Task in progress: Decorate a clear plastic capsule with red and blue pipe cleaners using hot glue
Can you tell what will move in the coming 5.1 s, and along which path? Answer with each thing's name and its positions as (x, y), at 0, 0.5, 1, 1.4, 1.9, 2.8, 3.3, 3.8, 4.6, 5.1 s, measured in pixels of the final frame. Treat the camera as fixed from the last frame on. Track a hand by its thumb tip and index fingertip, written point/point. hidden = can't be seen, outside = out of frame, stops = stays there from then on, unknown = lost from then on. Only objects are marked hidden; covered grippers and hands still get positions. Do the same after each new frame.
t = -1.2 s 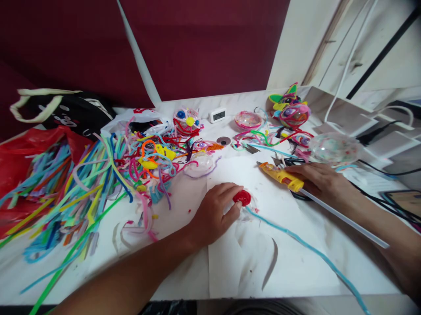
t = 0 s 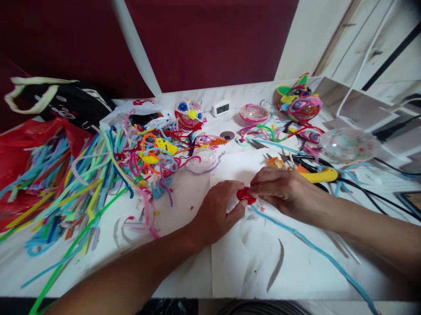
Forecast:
long light blue pipe cleaner: (317, 249) (317, 249) (317, 249) (317, 249) (317, 249) (317, 249) (317, 249) (317, 249) (293, 211) (282, 198)
right hand: (258, 195)/(246, 203) (257, 195)/(246, 196) (257, 195)/(253, 204) (256, 197)/(253, 205) (255, 196)/(253, 204) (258, 197)/(250, 202) (258, 198)/(252, 205) (254, 201)/(252, 206) (271, 212)/(268, 212) (263, 205)/(265, 209)

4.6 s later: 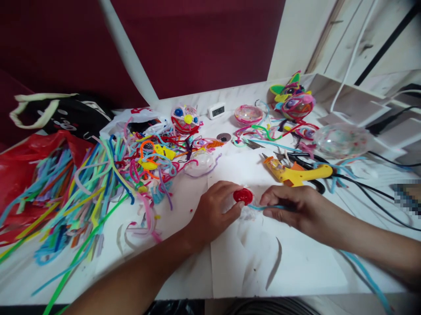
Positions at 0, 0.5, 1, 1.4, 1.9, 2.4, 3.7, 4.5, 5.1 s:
clear plastic capsule with red coil: (241, 200) (242, 200) (242, 200) (241, 200) (241, 200) (242, 201) (241, 214) stops
long light blue pipe cleaner: (289, 209) (278, 196) (273, 195) (264, 193) (262, 193) (270, 189) (272, 210) (325, 194) (325, 188)
left hand: (242, 203)/(246, 189) (243, 205)/(246, 190) (243, 205)/(245, 190) (243, 204)/(246, 191) (242, 204)/(247, 191) (240, 204)/(247, 192) (236, 217)/(243, 200) (237, 218)/(243, 201) (239, 228)/(244, 201)
right hand: (266, 212)/(264, 212) (259, 205)/(262, 208) (259, 206)/(259, 209) (257, 205)/(259, 210) (256, 204)/(260, 207) (256, 198)/(250, 195) (255, 215)/(250, 210) (252, 212)/(251, 205) (253, 212)/(247, 198)

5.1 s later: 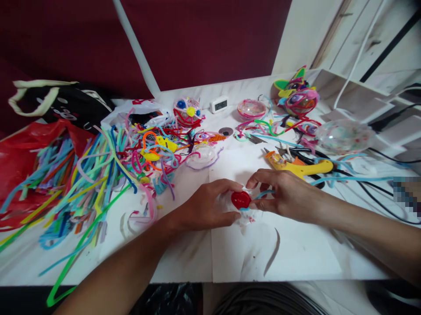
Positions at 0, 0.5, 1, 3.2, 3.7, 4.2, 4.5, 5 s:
yellow hot glue gun: (295, 167) (295, 167) (295, 167) hidden hidden hidden (306, 181) (285, 162)
long light blue pipe cleaner: (326, 179) (331, 191) (265, 195) (325, 218) stops
left hand: (240, 217)/(245, 191) (247, 224)/(245, 196) (243, 211)/(248, 196) (242, 212)/(246, 195) (240, 209)/(248, 194) (239, 212)/(249, 194) stops

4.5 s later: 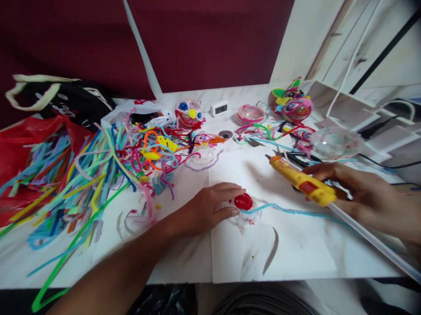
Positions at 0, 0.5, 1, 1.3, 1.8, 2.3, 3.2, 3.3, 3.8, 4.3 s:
yellow hot glue gun: (303, 182) (283, 164) (271, 165) (269, 168) (275, 166) stops
long light blue pipe cleaner: (312, 214) (312, 214) (312, 214) (312, 214) (343, 225) (335, 221) (326, 217) (326, 217) (256, 213) (263, 212)
left hand: (239, 212)/(249, 193) (239, 212)/(248, 193) (238, 213)/(245, 193) (238, 214)/(241, 195) (239, 213)/(240, 197) (238, 214)/(241, 198) (238, 208)/(243, 201) (238, 208)/(243, 202) (238, 210)/(243, 205) (242, 214)/(249, 206)
right hand: (317, 197)/(310, 184) (295, 170)/(290, 162) (283, 168)/(273, 161) (287, 174)/(273, 167) (255, 215)/(249, 200) (253, 213)/(250, 205) (243, 226)/(241, 192) (243, 226)/(241, 189) (250, 223)/(240, 182) (255, 228)/(244, 186)

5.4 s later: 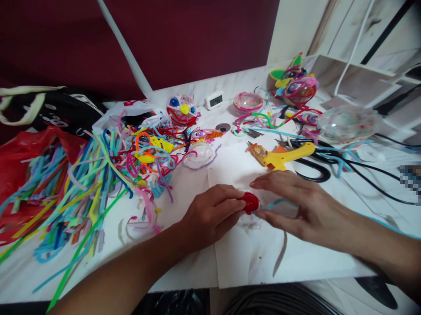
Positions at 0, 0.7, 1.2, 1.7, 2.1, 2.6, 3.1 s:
yellow hot glue gun: (278, 157) (278, 157) (267, 160) (281, 153) (284, 166) (285, 175) (285, 175)
long light blue pipe cleaner: (280, 202) (340, 218) stops
right hand: (263, 212)/(252, 190) (307, 176)/(295, 160) (288, 162)/(272, 154) (291, 155)/(277, 149) (293, 161)/(277, 159) (257, 148)/(258, 155) (253, 127)/(251, 123)

